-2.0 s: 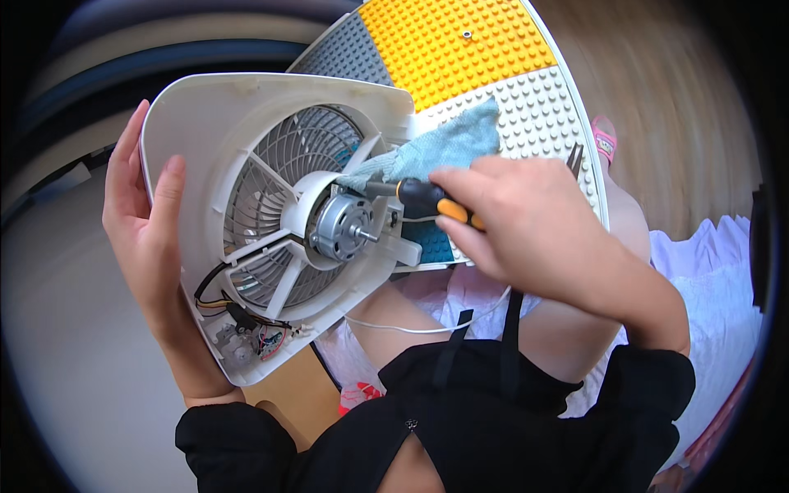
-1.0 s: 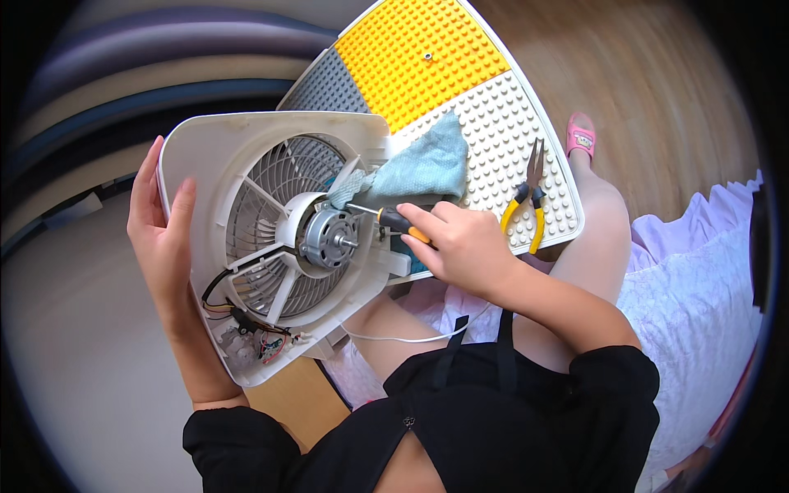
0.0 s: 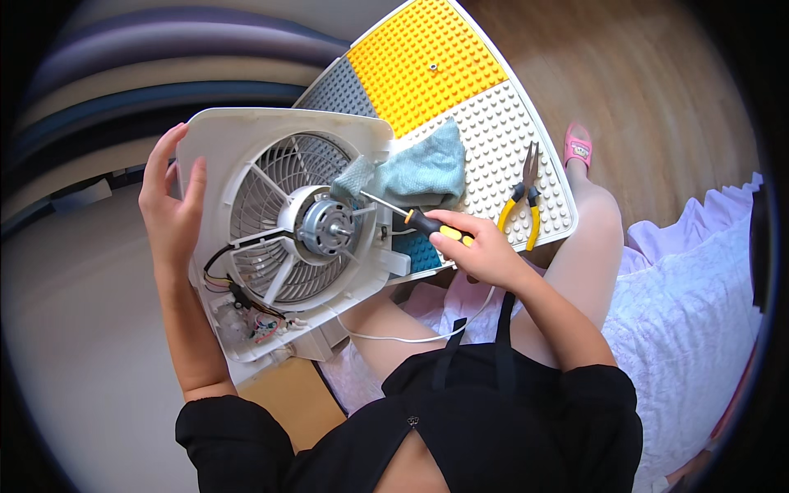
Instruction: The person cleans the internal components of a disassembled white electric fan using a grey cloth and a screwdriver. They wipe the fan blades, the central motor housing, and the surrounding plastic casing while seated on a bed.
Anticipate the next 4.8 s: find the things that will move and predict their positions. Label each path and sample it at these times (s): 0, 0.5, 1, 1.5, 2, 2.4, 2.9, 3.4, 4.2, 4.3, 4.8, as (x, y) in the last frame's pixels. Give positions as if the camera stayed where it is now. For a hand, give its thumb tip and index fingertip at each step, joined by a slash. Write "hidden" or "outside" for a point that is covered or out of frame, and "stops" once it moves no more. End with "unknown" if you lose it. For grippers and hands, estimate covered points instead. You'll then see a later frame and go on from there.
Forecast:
black and yellow screwdriver: (415, 219) (451, 220) (502, 168) (487, 180) (540, 190) (546, 201) (566, 213) (498, 252) (447, 146) (476, 102) (446, 74)
grey-blue cloth: (417, 173) (419, 157) (400, 185) (439, 178) (406, 134) (376, 130) (424, 200) (428, 211) (442, 219) (452, 204) (471, 192)
left hand: (194, 162)/(186, 128) (350, 179)/(350, 163) (338, 168)/(369, 164) (391, 153)/(404, 113) (342, 95)/(352, 99) (301, 72)/(329, 79) (368, 192)/(389, 195) (404, 222)/(403, 217) (427, 223)/(421, 209) (428, 224)/(421, 209) (454, 206)/(454, 183)
right hand: (434, 241)/(427, 221) (478, 257)/(464, 218) (531, 208)/(524, 167) (520, 200)/(499, 183) (566, 215)/(552, 189) (569, 236)/(551, 199) (591, 255)/(574, 210) (539, 278)/(515, 247) (448, 224)/(449, 172) (465, 190)/(466, 147) (462, 179)/(465, 132)

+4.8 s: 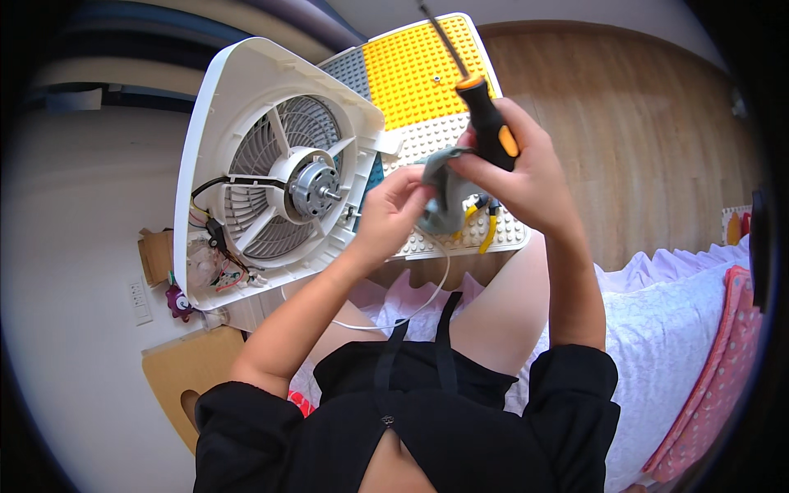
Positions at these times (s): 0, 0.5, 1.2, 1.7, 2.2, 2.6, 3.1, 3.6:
black and yellow screwdriver: (470, 84) (498, 135) (469, 228) (414, 224) (382, 196) (363, 210) (365, 205) (369, 170)
grey-blue cloth: (444, 191) (427, 202) (414, 199) (402, 190) (388, 173) (391, 187) (394, 183) (379, 165)
left hand: (433, 193)/(437, 175) (408, 204)/(417, 199) (391, 172)/(389, 162) (337, 257)/(351, 231) (234, 92)/(213, 50) (227, 98)/(213, 56) stops
right hand: (457, 163)/(468, 129) (499, 179)/(504, 155) (485, 258)/(475, 231) (425, 259)/(426, 220) (400, 208)/(393, 196) (374, 219)/(373, 237) (375, 218)/(370, 226) (389, 190)/(388, 166)

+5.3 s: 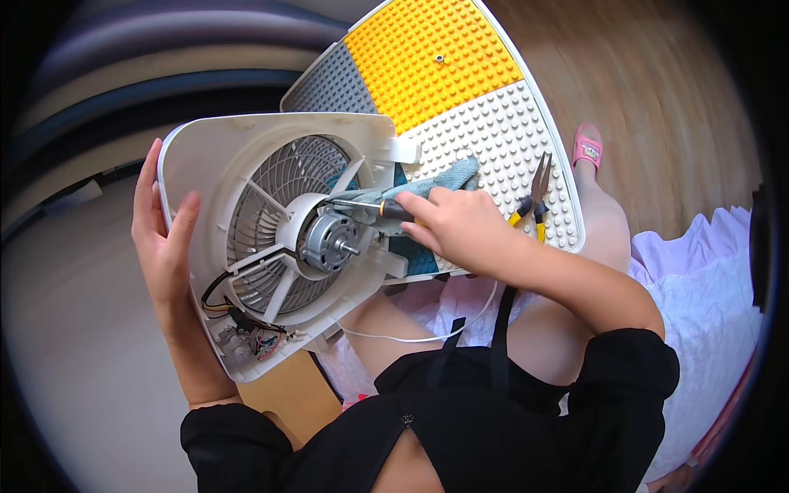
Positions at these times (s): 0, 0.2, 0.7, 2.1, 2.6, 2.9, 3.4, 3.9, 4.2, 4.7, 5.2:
white electric fan housing: (281, 234) (278, 236) (282, 236) (286, 233) (289, 225) (291, 227) (286, 218) (295, 221) stops
black and yellow screwdriver: (385, 208) (385, 196) (385, 218) (376, 222) (372, 212) (380, 217) (401, 229) (390, 247) (388, 249) (414, 247) (353, 212)
grey-blue cloth: (413, 191) (398, 221) (416, 196) (439, 196) (406, 198) (425, 196) (391, 249) (431, 217) (435, 221) (426, 219) (446, 209)
left hand: (190, 194)/(156, 144) (188, 196)/(156, 147) (185, 198)/(158, 150) (175, 191)/(161, 153) (175, 176)/(171, 158) (183, 215)/(171, 191) (173, 207)/(169, 189) (179, 217)/(168, 193) (181, 216)/(168, 190) (177, 217)/(167, 194) (179, 224)/(169, 199)
right hand: (410, 224)/(404, 198) (409, 212)/(402, 189) (407, 237)/(411, 213) (391, 241)/(390, 215) (390, 228)/(382, 204) (395, 233)/(391, 212) (418, 245)/(425, 230) (393, 268)/(423, 287) (393, 247)/(398, 266) (432, 270)/(442, 263) (359, 229)/(351, 203)

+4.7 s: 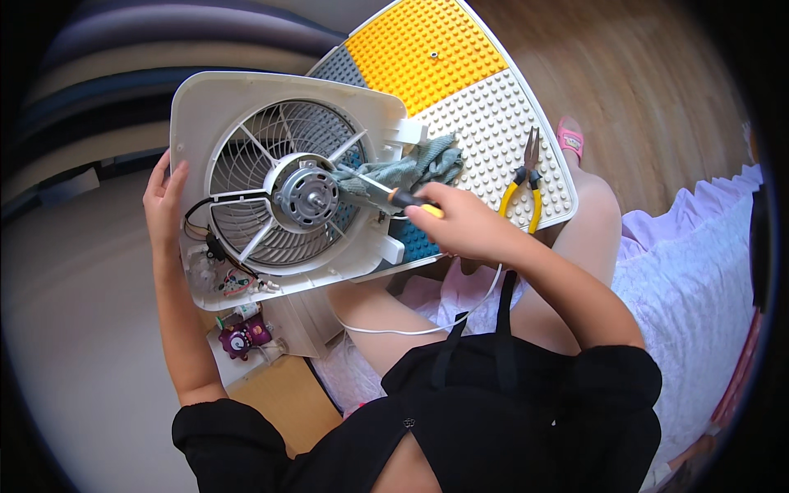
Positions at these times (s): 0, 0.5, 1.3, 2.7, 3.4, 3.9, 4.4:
black and yellow screwdriver: (396, 196) (341, 170) (372, 155) (402, 180) (314, 183) (401, 186) (408, 279)
grey-blue cloth: (407, 169) (429, 168) (427, 158) (401, 177) (349, 190) (336, 223) (338, 199)
left hand: (181, 165)/(175, 148) (182, 166)/(177, 151) (178, 175)/(183, 168) (171, 176)/(171, 169) (273, 243)/(287, 194) (281, 260)/(280, 241) (276, 241)/(299, 211)
right hand: (412, 217)/(425, 216) (346, 188)/(339, 161) (358, 182)/(358, 178) (382, 209)/(379, 194) (288, 229)/(284, 211) (389, 214)/(392, 195) (417, 299)/(395, 269)

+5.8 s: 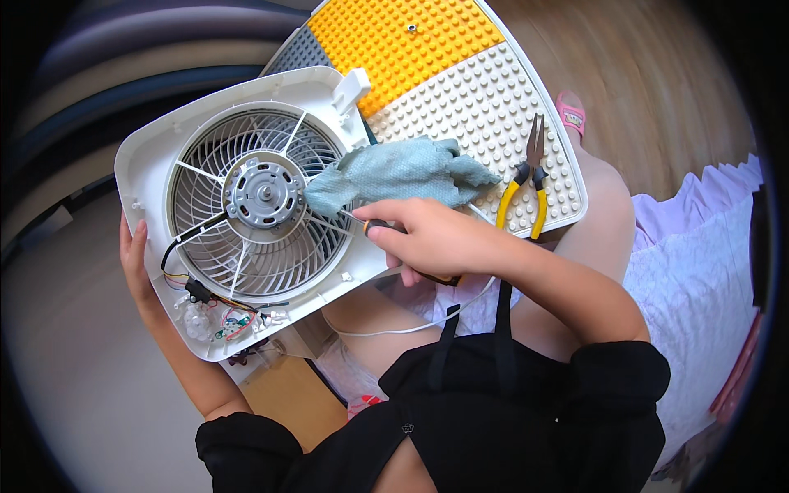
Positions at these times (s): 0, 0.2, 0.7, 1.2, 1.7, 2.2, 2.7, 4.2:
black and yellow screwdriver: (371, 227) (392, 243) (359, 198) (366, 201) (397, 219) (323, 153) (389, 131) (362, 141)
grey-blue cloth: (401, 173) (397, 162) (336, 172) (352, 169) (375, 178) (409, 168) (428, 158) (447, 147)
left hand: (143, 220)/(139, 195) (145, 215)/(141, 187) (142, 207)/(132, 182) (146, 204)/(125, 172) (148, 222)/(132, 182) (147, 220)/(130, 185) (146, 221)/(130, 185) (149, 250)/(142, 220)
right hand: (374, 235)/(359, 216) (357, 216)/(350, 208) (394, 224)/(383, 195) (388, 220)/(363, 191) (423, 235)/(425, 219) (313, 193)/(325, 167) (360, 152)/(369, 144) (364, 172)/(364, 152)

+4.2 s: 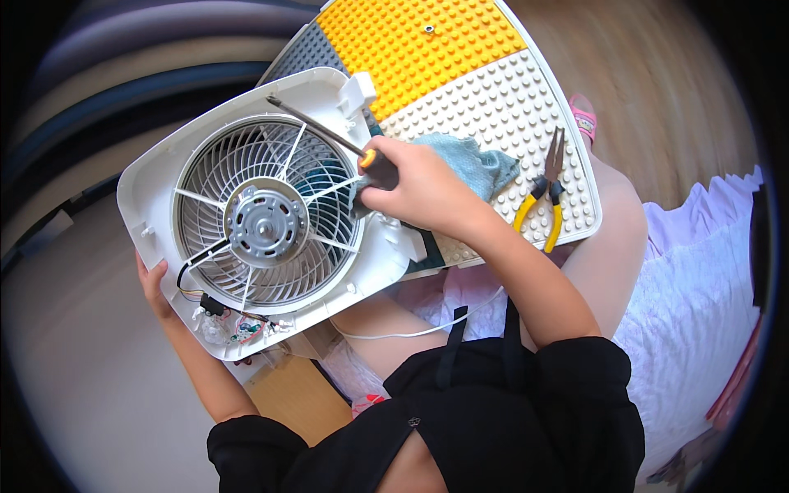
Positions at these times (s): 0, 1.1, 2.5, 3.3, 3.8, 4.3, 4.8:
white electric fan housing: (265, 216) (267, 208) (362, 151) (281, 252) stops
black and yellow screwdriver: (367, 158) (453, 192) hidden outside outside outside (374, 481)
grey-blue cloth: (454, 165) (406, 235) outside (244, 482) (263, 461) (280, 472) (333, 437)
left hand: (159, 262)/(151, 230) (146, 286)/(115, 223) (242, 170)/(226, 143) (201, 475)/(199, 467) (210, 445)/(214, 446) (231, 450)/(226, 440) (345, 433)/(330, 421)
right hand: (370, 190)/(370, 169) (413, 226)/(429, 212) unknown

